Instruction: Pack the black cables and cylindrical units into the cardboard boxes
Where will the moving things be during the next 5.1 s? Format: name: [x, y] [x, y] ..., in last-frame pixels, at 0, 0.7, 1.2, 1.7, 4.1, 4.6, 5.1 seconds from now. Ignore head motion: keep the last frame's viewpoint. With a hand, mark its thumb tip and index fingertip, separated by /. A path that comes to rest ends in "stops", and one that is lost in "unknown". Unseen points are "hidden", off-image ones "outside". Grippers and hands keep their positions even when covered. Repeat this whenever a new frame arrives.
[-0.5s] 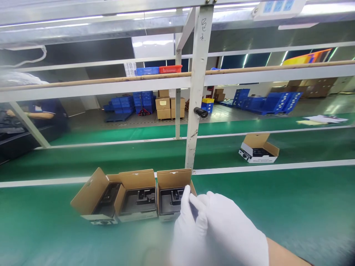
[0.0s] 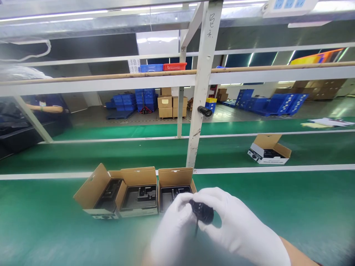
open cardboard box with black tray: [176, 191] [176, 191] [176, 191] [176, 191] [228, 212] [209, 152] [209, 149]
black cylindrical unit with cable: [202, 211] [185, 176] [183, 190] [173, 206] [217, 225] hidden hidden
right hand: [204, 216]/[190, 205] [190, 179]/[185, 176] [189, 192]/[184, 188] [180, 210]/[170, 190] [226, 238]/[225, 236] [209, 162]/[210, 159] [193, 181]/[194, 185]

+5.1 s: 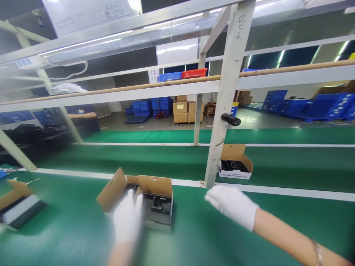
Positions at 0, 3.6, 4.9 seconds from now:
open cardboard box with black tray: [119, 194] [164, 207] [164, 207]
black cylindrical unit with cable: hidden [212, 254] [232, 242]
left hand: [139, 196]/[133, 191] [201, 238]/[217, 239] [224, 225]/[228, 217]
right hand: [214, 198]/[216, 204] [263, 209]/[270, 219] [239, 254]/[231, 247]

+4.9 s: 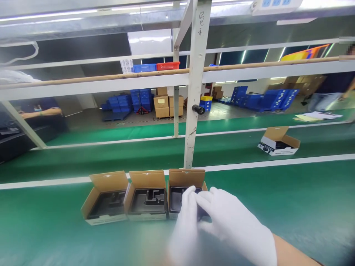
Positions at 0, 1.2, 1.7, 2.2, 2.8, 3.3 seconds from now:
black cylindrical unit with cable: [201, 209] [199, 176] [195, 192] [188, 210] [195, 197] [192, 201]
left hand: [194, 198]/[198, 191] [178, 223]/[204, 252] unknown
right hand: [205, 217]/[200, 213] [203, 184]/[200, 176] [202, 193]/[198, 193] [191, 224]/[179, 201] [200, 196]/[190, 179] [199, 206]/[199, 201]

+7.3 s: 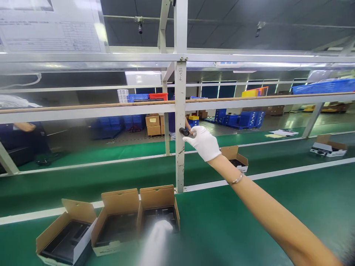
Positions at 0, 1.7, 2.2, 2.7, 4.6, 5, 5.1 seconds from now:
black cylindrical unit with cable: hidden [195, 233] [195, 227] [195, 233] [166, 207] [151, 230] [145, 240]
left hand: [165, 227]/[168, 231] [183, 215]/[203, 226] [197, 218]/[194, 215] unknown
right hand: [185, 137]/[191, 132] [197, 240]/[192, 237] [205, 232]/[191, 220] [197, 237]/[185, 227] [172, 203]/[169, 206] outside/[140, 260] [150, 249]/[148, 249]

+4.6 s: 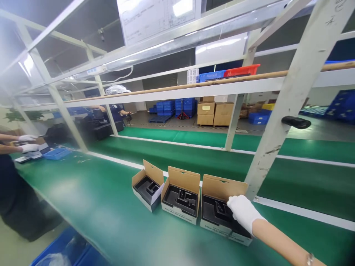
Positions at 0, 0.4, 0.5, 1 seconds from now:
black cylindrical unit with cable: [231, 209] [221, 226] [217, 233] [238, 203]
right hand: [240, 210]/[234, 210] [223, 263]/[207, 244] [222, 244]/[218, 242] [237, 205]/[232, 198]

